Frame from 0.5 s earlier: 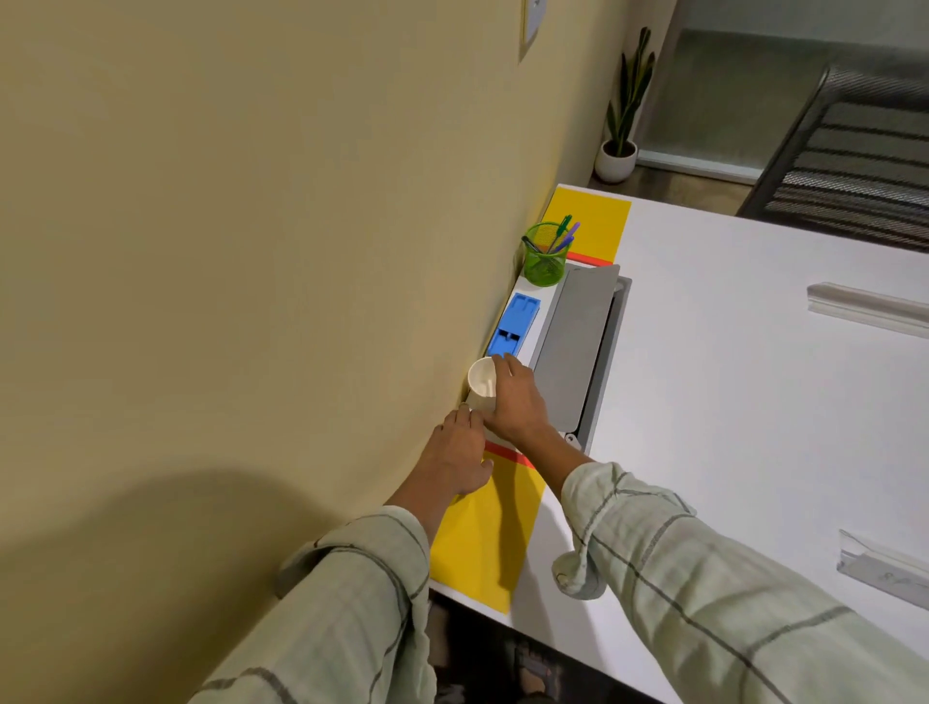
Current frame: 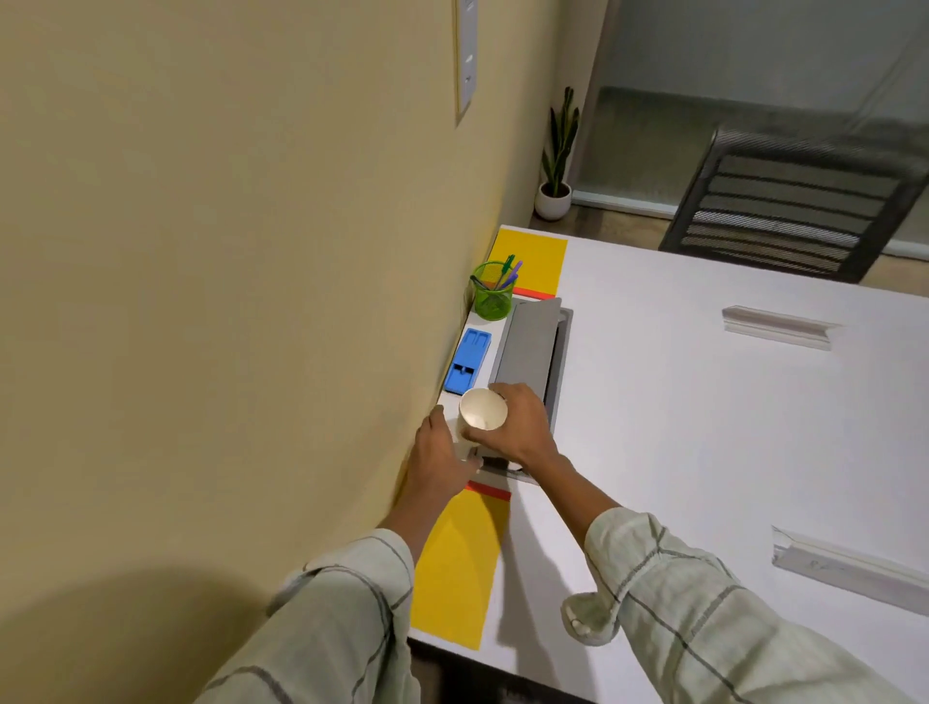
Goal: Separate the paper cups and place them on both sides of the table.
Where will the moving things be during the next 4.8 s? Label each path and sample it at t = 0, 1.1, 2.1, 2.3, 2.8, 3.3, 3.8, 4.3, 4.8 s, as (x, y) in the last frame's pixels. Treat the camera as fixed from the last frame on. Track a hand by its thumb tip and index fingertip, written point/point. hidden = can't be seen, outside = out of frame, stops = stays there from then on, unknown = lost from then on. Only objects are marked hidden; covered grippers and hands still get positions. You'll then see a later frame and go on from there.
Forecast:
white paper cup: (482, 414) (811, 490) outside outside outside outside stops
white paper cup: (467, 441) (739, 503) outside outside outside outside outside outside outside
left hand: (489, 458)/(443, 407) (754, 546)/(743, 486) outside outside outside outside outside outside outside
right hand: (464, 431)/(492, 392) (814, 518)/(848, 467) outside outside outside outside outside outside outside

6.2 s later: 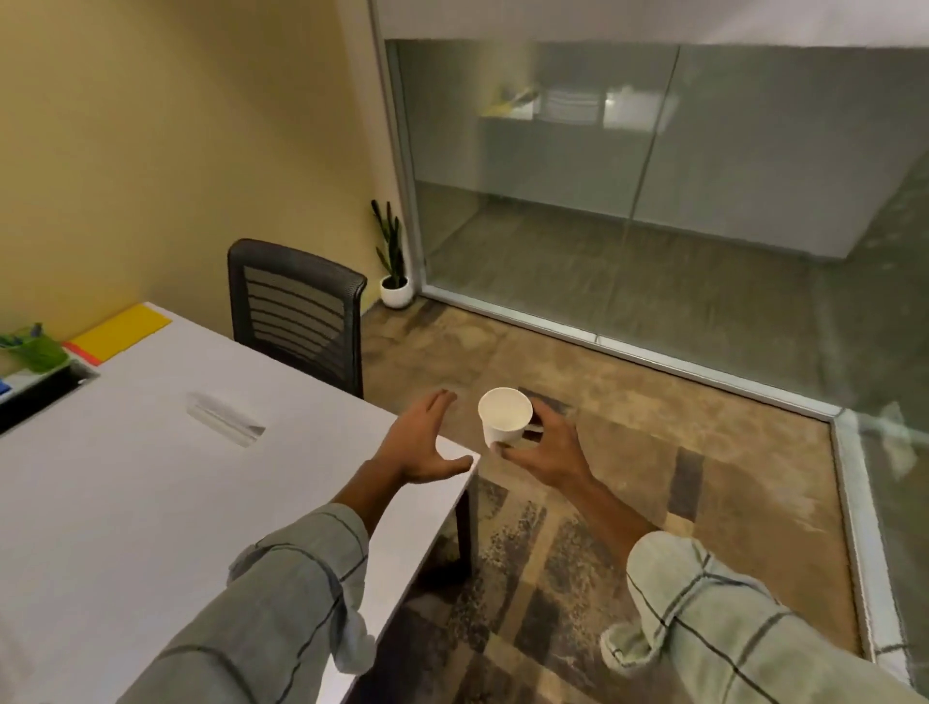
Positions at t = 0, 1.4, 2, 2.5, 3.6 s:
white paper cup: (505, 417) (332, 184) (190, 190) (152, 301) (167, 368)
left hand: (479, 451)/(456, 390) (304, 202)/(277, 208) (199, 229)/(171, 244) (203, 315)/(188, 338) (212, 356)/(202, 382)
right hand: (497, 442)/(516, 396) (341, 197)/(323, 180) (207, 200)/(179, 187) (177, 299)/(140, 303) (185, 364)/(158, 373)

